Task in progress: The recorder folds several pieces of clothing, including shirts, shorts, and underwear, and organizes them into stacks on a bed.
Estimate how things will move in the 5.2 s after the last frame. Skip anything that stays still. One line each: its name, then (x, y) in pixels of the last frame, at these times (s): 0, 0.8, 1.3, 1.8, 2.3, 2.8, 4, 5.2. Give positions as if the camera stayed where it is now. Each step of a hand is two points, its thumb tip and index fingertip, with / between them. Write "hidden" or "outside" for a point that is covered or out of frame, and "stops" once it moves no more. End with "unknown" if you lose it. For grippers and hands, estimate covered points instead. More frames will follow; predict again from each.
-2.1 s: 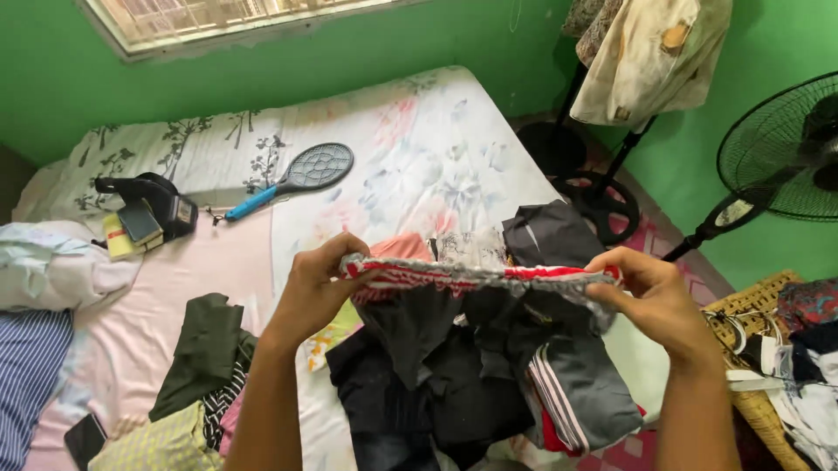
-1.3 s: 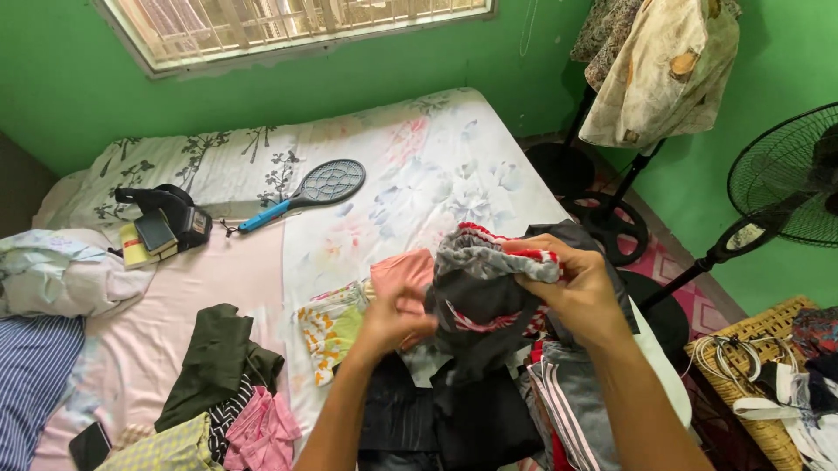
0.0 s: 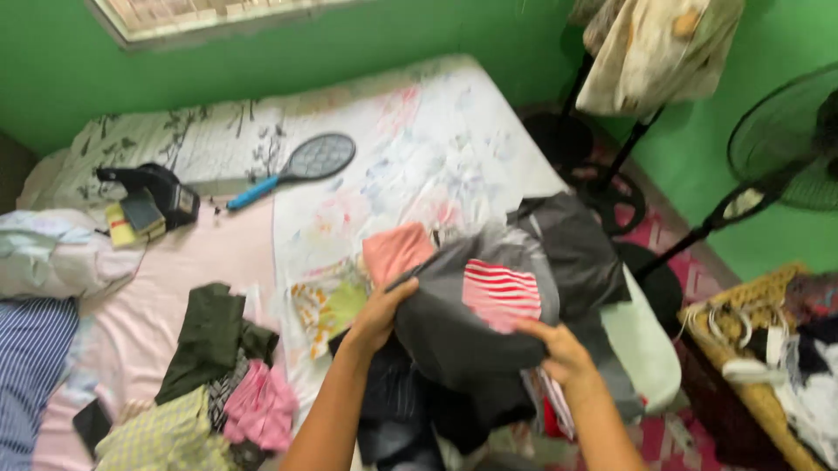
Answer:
gray shorts with red-striped pocket: (474, 307) (463, 358) (455, 391) (456, 391) (516, 378) (555, 258) (571, 245) (571, 245)
black pants: (393, 406) (393, 406) (393, 406) (393, 406) (393, 406) (393, 406) (385, 382) (406, 348)
left hand: (415, 290)/(422, 280) (390, 379)/(389, 354) (399, 367)/(386, 351) (444, 376)/(446, 389) (505, 317)/(508, 317) (543, 256)/(524, 251) (382, 414)/(362, 423) (430, 397)/(433, 373)
right hand: (529, 320)/(520, 309) (506, 406)/(513, 349) (497, 380)/(504, 374) (464, 390)/(464, 395) (545, 335)/(539, 350) (571, 222)/(591, 198) (398, 354)/(411, 358) (420, 340)/(436, 306)

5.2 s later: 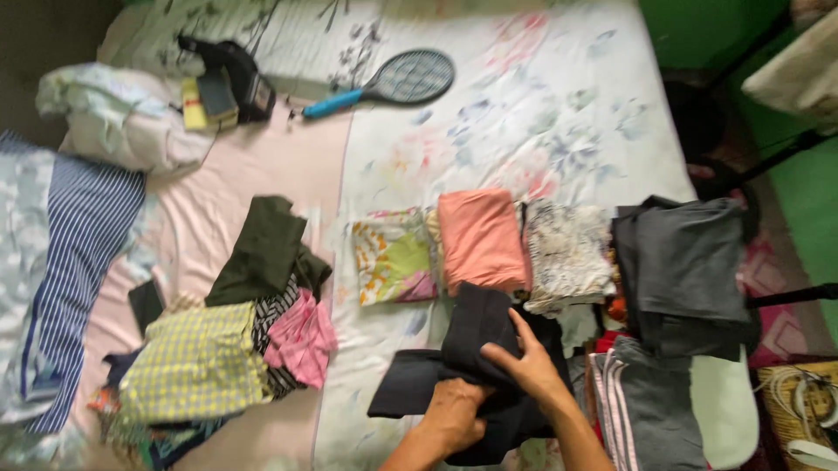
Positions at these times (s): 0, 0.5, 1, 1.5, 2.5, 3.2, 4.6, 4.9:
black pants: (465, 347) (523, 359) (590, 393) (640, 375) (543, 387) (546, 342) (557, 394) (601, 370)
left hand: (481, 419)/(491, 390) (528, 436)/(540, 388) (539, 406)/(548, 377) (549, 378)/(545, 351) (524, 331)/(529, 302) (519, 293)/(510, 282) (567, 308)/(539, 242) (586, 427)/(570, 336)
right hand: (487, 350)/(513, 310) (523, 430)/(555, 343) (685, 394)/(636, 357) outside/(783, 336) (613, 371)/(613, 348) (611, 331)/(628, 325) (616, 410)/(654, 392) (591, 381)/(611, 350)

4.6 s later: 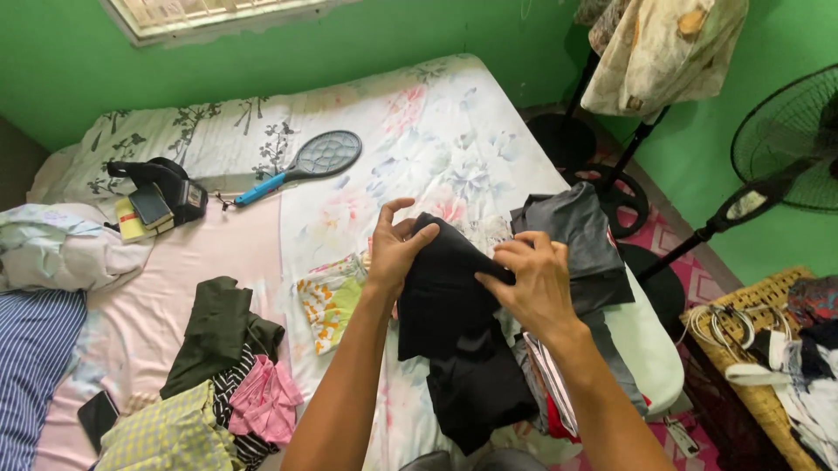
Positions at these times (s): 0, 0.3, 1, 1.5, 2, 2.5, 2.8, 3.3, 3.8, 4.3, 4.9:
black pants: (445, 288) (470, 265) (462, 308) (468, 297) (463, 362) (577, 351) (575, 361) (608, 356) stops
crumpled pink garment: (266, 400) (266, 400) (266, 400) (266, 400) (266, 400) (266, 400) (266, 400) (266, 400) (266, 400) (306, 361) (286, 361)
left hand: (436, 231)/(414, 201) (479, 313)/(446, 251) (431, 293)/(442, 283) (435, 302)/(434, 299) (436, 371)/(431, 378) (563, 368)/(554, 346) (562, 357)/(553, 353) (518, 383)/(501, 370) (399, 385)/(374, 380) (247, 417)/(273, 431) (273, 416)/(284, 414)
right hand: (477, 278)/(492, 257) (464, 272)/(478, 255) (519, 298)/(504, 286) (492, 296)/(521, 270) (486, 361)/(498, 354) (616, 343)/(622, 321) (620, 344)/(637, 333) (560, 334)/(571, 303) (419, 349)/(427, 324) (286, 350)/(322, 315) (284, 345)/(290, 339)

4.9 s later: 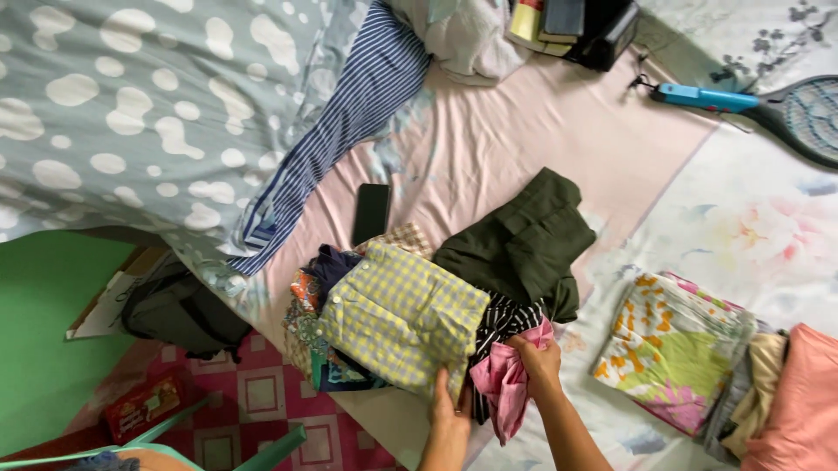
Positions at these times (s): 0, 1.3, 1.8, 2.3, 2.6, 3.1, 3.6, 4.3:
olive green drawstring pants: (521, 246) (620, 432) outside outside outside outside outside hidden
crumpled pink garment: (511, 377) outside outside hidden hidden hidden hidden hidden
black-and-white striped garment: (501, 324) outside outside hidden hidden hidden hidden hidden
left hand: (441, 366)/(447, 366) (542, 449)/(536, 454) outside outside outside outside outside unknown
right hand: (515, 338)/(523, 333) outside outside outside outside outside outside unknown

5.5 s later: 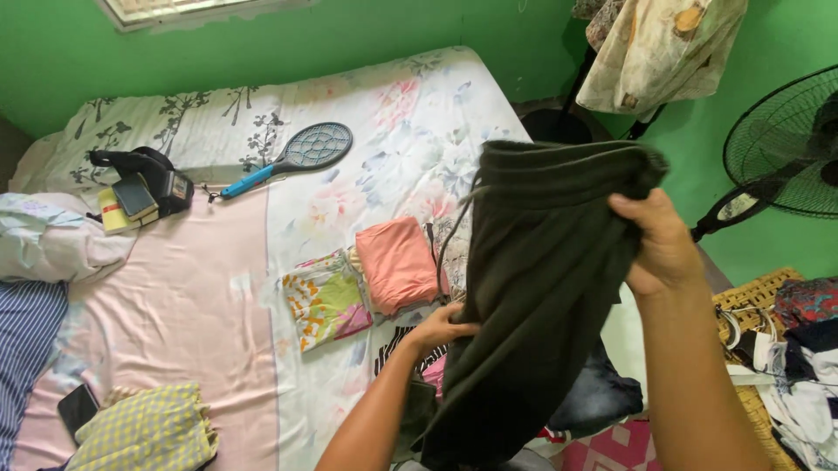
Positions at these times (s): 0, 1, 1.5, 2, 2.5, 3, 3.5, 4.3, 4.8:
olive green drawstring pants: (537, 281) (477, 234) (476, 279) (478, 230) (455, 271) (454, 305) (458, 339) (449, 324) (470, 317)
left hand: (476, 330)/(474, 309) (388, 207)/(396, 205) (391, 191)/(398, 183) (391, 182)/(394, 176) (354, 236)/(317, 201) (398, 231)/(388, 225) (424, 383)/(408, 380) (434, 350)/(430, 355) (442, 315)/(441, 304)
right hand: (614, 201)/(605, 166) (544, 257)/(536, 248) (544, 239)/(545, 215) (563, 212)/(562, 202) (560, 280)/(568, 232) (505, 232)/(515, 220) (526, 356)/(521, 344) (481, 362)/(458, 322) (511, 296)/(501, 294)

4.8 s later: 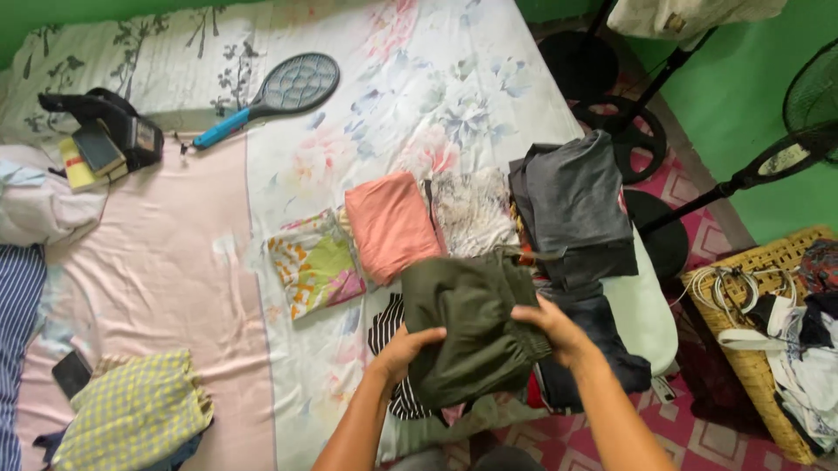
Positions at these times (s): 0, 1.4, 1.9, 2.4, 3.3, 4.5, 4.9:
gray shorts with red-striped pocket: (579, 192) hidden hidden hidden (580, 170) (560, 155) (617, 140)
olive green drawstring pants: (471, 327) (574, 188) (572, 194) (570, 172) (541, 163) (536, 139) (569, 165)
charcoal folded trousers: (592, 262) (592, 262) (592, 262) (592, 262) (587, 204) (576, 214) (597, 242)
left hand: (440, 327)/(440, 308) (550, 220)/(536, 215) (554, 203)/(538, 206) (615, 218)/(596, 161) (536, 206)/(539, 191) (529, 175)/(529, 164) (571, 188)/(552, 175)
right hand: (519, 308)/(508, 299) (617, 198)/(636, 195) (630, 223)/(623, 224) (610, 206)/(605, 207) (581, 215)/(596, 216) (607, 236)/(601, 241) (594, 238)/(596, 243)

